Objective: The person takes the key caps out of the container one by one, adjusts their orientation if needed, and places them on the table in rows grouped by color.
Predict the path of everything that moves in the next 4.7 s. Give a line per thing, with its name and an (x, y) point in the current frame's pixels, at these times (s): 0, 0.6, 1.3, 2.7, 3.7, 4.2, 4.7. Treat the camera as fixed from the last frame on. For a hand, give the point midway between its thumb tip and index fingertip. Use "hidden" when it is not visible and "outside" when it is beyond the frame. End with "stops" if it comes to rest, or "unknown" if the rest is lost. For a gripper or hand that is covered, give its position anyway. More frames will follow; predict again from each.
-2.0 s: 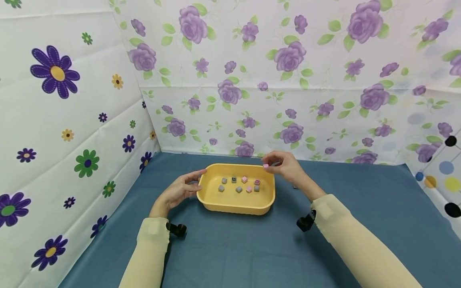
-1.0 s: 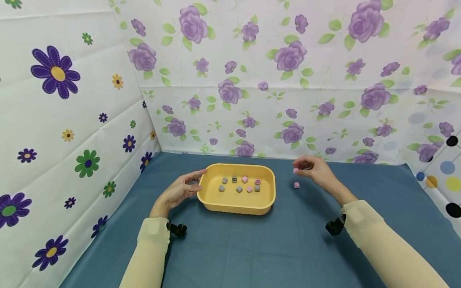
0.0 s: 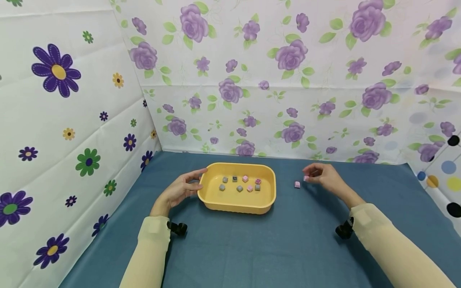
right hand: (299, 174) (298, 179) (297, 182) (276, 159) (264, 161) (260, 163) (257, 164)

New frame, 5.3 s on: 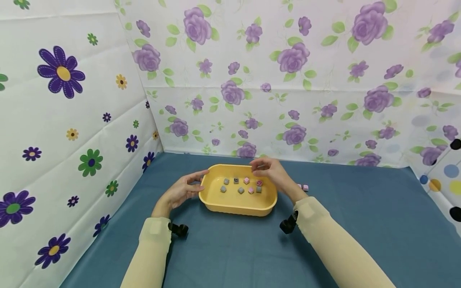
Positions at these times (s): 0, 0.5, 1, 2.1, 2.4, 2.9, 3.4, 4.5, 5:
pink key cap: (246, 181) (246, 181) (246, 181) hidden hidden hidden hidden (245, 175) (248, 172)
right hand: (249, 167) (244, 168) (242, 171) (238, 180) (237, 182) (233, 184) (234, 180) (239, 171) (243, 167)

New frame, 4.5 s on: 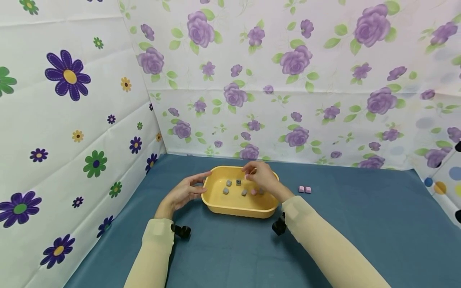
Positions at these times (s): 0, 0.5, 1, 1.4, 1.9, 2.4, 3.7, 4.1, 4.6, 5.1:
pink key cap: (247, 177) (251, 173) (257, 169) (263, 167) (273, 164) (286, 165) (306, 169) (310, 172) (312, 177) (316, 183)
right hand: (241, 173) (246, 169) (251, 165) (256, 164) (267, 161) (281, 161) (299, 164) (303, 168) (305, 172) (308, 177)

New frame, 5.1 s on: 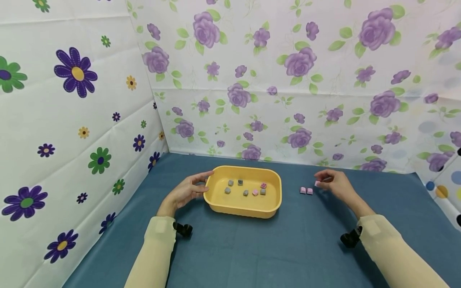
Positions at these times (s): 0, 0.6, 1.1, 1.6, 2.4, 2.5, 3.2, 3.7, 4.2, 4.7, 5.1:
right hand: (310, 178) (310, 185) (309, 186) (310, 186) (307, 176) (306, 175) (295, 169) (294, 172) (292, 170) (284, 167) (277, 166)

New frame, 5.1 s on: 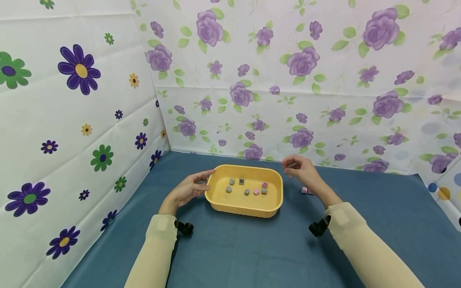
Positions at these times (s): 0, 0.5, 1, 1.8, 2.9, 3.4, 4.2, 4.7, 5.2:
pink key cap: (256, 192) (256, 192) (256, 192) (256, 192) (254, 193) hidden hidden (253, 177) (263, 174)
right hand: (278, 166) (266, 167) (256, 170) (250, 179) (246, 189) (245, 188) (244, 182) (247, 175) (256, 171)

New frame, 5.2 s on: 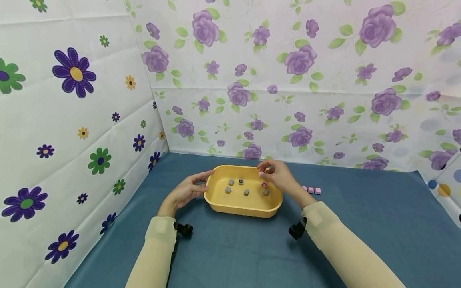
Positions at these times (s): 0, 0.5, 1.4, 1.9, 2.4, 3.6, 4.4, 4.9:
pink key cap: (261, 174) (269, 172) (289, 173) (301, 175) (313, 177) (326, 189) stops
right hand: (255, 171) (263, 170) (283, 169) (294, 171) (306, 173) (318, 184) stops

